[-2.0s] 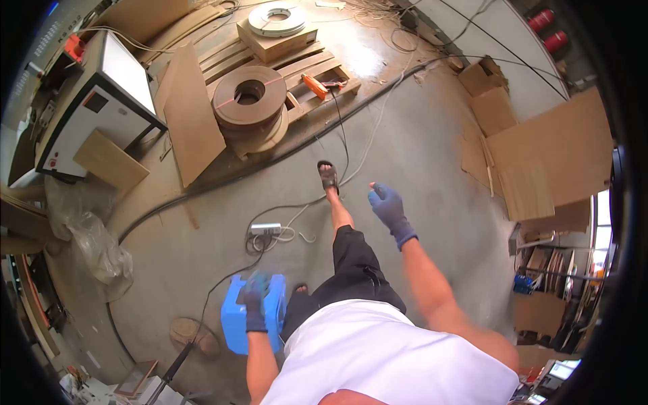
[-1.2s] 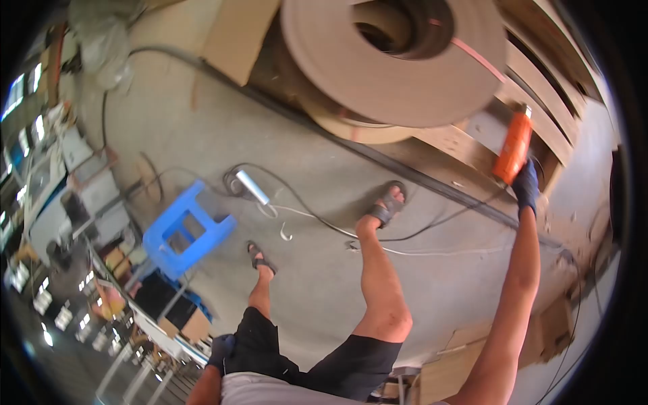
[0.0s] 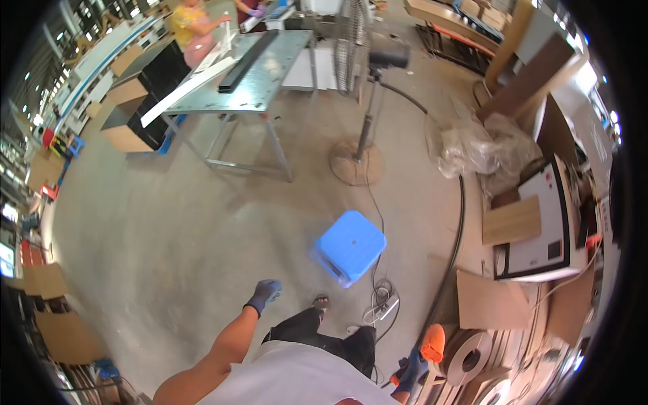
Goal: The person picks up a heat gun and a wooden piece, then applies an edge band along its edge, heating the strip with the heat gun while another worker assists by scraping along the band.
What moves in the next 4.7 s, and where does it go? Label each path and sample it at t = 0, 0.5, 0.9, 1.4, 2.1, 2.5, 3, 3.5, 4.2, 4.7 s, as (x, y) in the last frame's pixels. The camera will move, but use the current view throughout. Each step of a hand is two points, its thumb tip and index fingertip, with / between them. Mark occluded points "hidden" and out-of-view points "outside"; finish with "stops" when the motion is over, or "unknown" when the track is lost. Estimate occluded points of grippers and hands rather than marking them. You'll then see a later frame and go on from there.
orange heat gun: (432, 344) (329, 222) (291, 170) (273, 174) (243, 168) (240, 177) (264, 204) (296, 256) (401, 263) (404, 253)
long white wooden board: (188, 89) (188, 89) (188, 89) (187, 87) (190, 92) (188, 91) (192, 113) (293, 187) (354, 239) (352, 245)
left hand: (279, 283)/(281, 283) (220, 249)/(223, 252) (176, 158)/(177, 160) (185, 91)/(180, 85) (186, 96)/(185, 94) (181, 98)/(180, 97) (178, 133)/(177, 134) (259, 183)/(261, 179) (340, 236)/(343, 232) (338, 243)/(342, 238)
right hand: (414, 351)/(415, 353) (317, 239)/(319, 239) (278, 183)/(282, 183) (243, 169)/(249, 169) (223, 170)/(226, 171) (224, 183)/(226, 184) (255, 219)/(255, 222) (282, 261)/(285, 264) (376, 279)/(384, 277) (386, 265)/(390, 263)

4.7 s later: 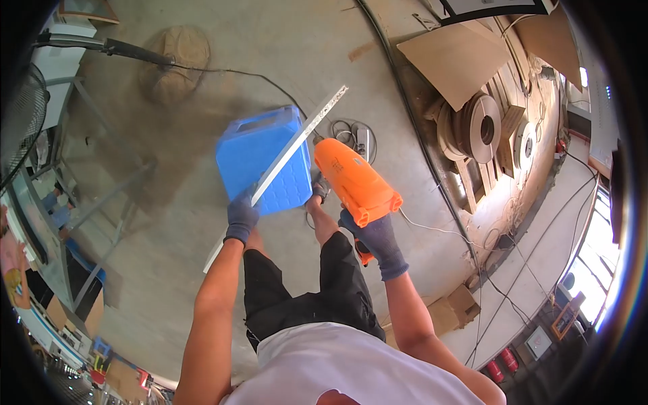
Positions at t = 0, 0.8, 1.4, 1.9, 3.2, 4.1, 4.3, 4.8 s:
orange heat gun: (356, 182) (334, 167) (332, 168) (335, 168) (328, 186) (331, 184) (350, 178) (362, 181)
long white wooden board: (271, 174) (270, 172) (270, 172) (270, 173) (271, 174) (271, 171) (276, 165) (278, 157)
left hand: (258, 197)/(254, 183) (258, 200)/(252, 184) (258, 199)/(253, 183) (259, 198)/(253, 182) (259, 198)/(254, 183) (259, 197)/(254, 183) (269, 187)/(261, 171) (307, 138)/(302, 128)
right hand: (346, 215)/(349, 200) (325, 204)/(326, 188) (326, 202)/(329, 191) (329, 203)/(332, 194) (326, 218)/(328, 203) (329, 213)/(330, 199) (339, 212)/(342, 200) (350, 219)/(353, 212)

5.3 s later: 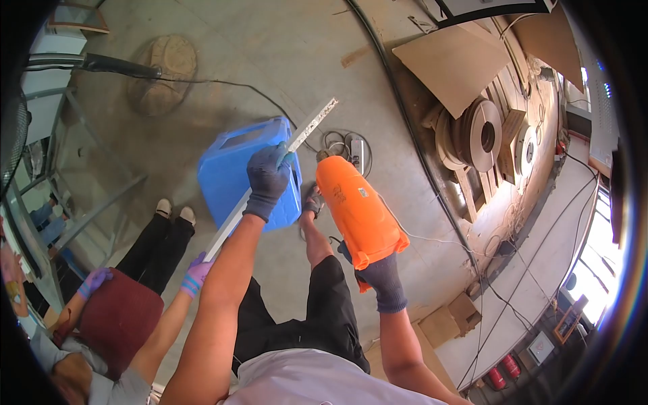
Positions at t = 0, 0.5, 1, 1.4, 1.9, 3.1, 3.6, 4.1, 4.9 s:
orange heat gun: (360, 211) (353, 212) (360, 209) (339, 236) (283, 245) (274, 235) (275, 230) (275, 236) (274, 244)
white edge band strip: hidden hidden hidden hidden (261, 182) (274, 162) (275, 160) (277, 161) (276, 173)
left hand: (289, 153)/(286, 145) (291, 158)/(287, 144) (285, 159)/(284, 157) (278, 162)/(268, 163) (268, 166)/(261, 163) (278, 145)/(278, 143) (277, 149)/(276, 141) (281, 150)/(276, 144) (282, 158)/(274, 153)
right hand: (344, 248)/(348, 234) (340, 250)/(342, 232) (346, 248)/(347, 228) (330, 272)/(337, 246) (289, 272)/(302, 254) (285, 262)/(296, 240) (285, 258)/(295, 232) (285, 264)/(297, 243) (285, 271)/(296, 251)

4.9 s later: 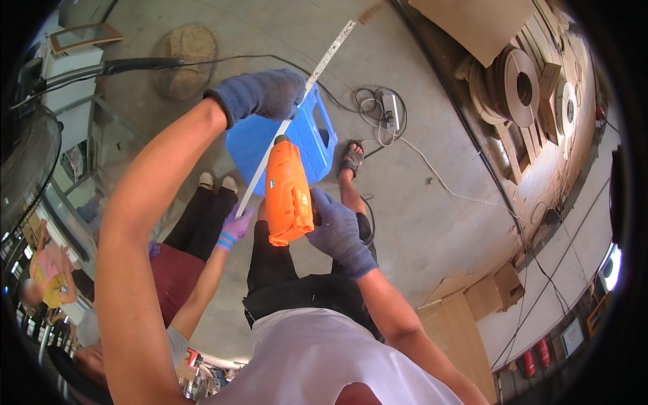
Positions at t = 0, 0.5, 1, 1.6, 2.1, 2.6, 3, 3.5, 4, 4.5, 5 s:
orange heat gun: (289, 191) (286, 191) (283, 196) (276, 204) (268, 210) (266, 216) (264, 218) (257, 224) (252, 229) (252, 229) (248, 232)
white edge band strip: (286, 124) (283, 133) (273, 146) hidden hidden hidden hidden hidden hidden (204, 225) (186, 245)
left hand: (289, 109)/(282, 106) (288, 117)/(282, 114) (282, 131)/(277, 122) (272, 152)/(265, 146) (258, 169)/(252, 162) (248, 178)/(255, 171) (239, 192)/(238, 187) (227, 206)/(230, 196) (210, 219)/(210, 209) (192, 233)/(195, 220) (174, 259)/(179, 247)
right hand: (300, 217)/(310, 198) (299, 218)/(308, 196) (296, 223)/(302, 199) (289, 228)/(294, 207) (284, 231)/(290, 212) (282, 236)/(289, 220) (281, 238)/(287, 222) (273, 242)/(282, 230) (269, 246)/(276, 234) (270, 247)/(276, 237) (267, 247)/(271, 238)

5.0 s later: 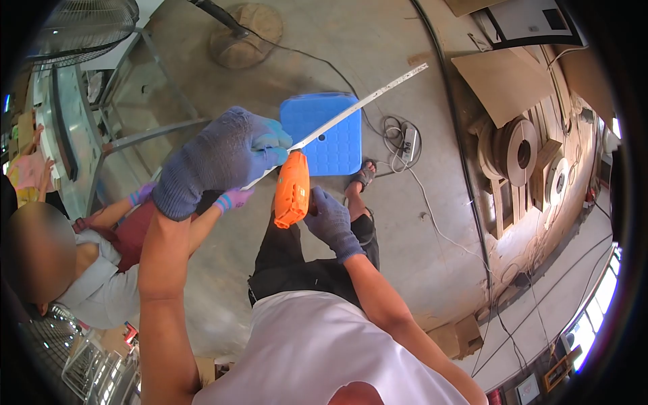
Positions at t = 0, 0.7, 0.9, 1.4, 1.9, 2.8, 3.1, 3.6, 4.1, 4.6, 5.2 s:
orange heat gun: (293, 188) (285, 194) (284, 198) (277, 199) (271, 203) (265, 206) (261, 207) (258, 208) (254, 210) (250, 213) (245, 216)
white edge band strip: (295, 147) (271, 165) (269, 171) (236, 180) (213, 192) (193, 204) (179, 208) (162, 215) (152, 224) (137, 237) (127, 245)
left hand: (273, 156)/(280, 148) (255, 176)/(260, 163) (257, 180)/(259, 164) (225, 193)/(225, 176) (204, 208)/(204, 189) (182, 223)/(180, 204) (170, 227)/(159, 220) (147, 235)/(148, 222) (132, 246)/(135, 235) (121, 262)/(123, 252) (108, 273)/(106, 259)
right hand: (305, 208)/(314, 199) (298, 214)/(309, 207) (299, 217)/(309, 208) (292, 217)/(300, 208) (286, 221)/(293, 213) (280, 226)/(286, 212) (277, 226)/(283, 212) (275, 225)/(280, 212) (271, 226)/(275, 213) (267, 228)/(272, 216) (266, 230)/(268, 217)

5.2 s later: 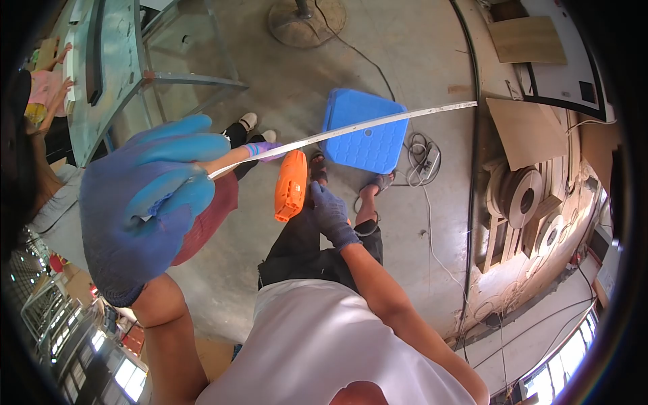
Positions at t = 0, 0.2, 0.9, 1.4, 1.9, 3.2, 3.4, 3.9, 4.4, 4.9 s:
orange heat gun: (291, 185) (290, 185) (286, 186) (285, 191) (282, 193) (307, 205) (305, 205) (284, 202) (291, 199) (288, 205)
white edge band strip: (247, 160) (242, 161) (219, 165) (210, 176) (200, 185) (122, 232) (124, 241) (125, 239) (182, 237) (184, 269)
left hand: (188, 195)/(197, 172) (178, 196)/(187, 172) (146, 205)/(148, 188) (131, 217)/(136, 195) (122, 235)/(118, 204) (81, 319)/(76, 293) (84, 321)/(82, 308) (81, 308)/(82, 297) (140, 292)/(141, 287) (147, 305)/(150, 299)
right hand: (307, 204)/(314, 192) (307, 204)/(313, 192) (302, 203)/(308, 190) (301, 208)/(306, 193) (298, 210)/(305, 199) (324, 225)/(327, 211) (322, 224)/(325, 211) (304, 216)/(303, 202) stops

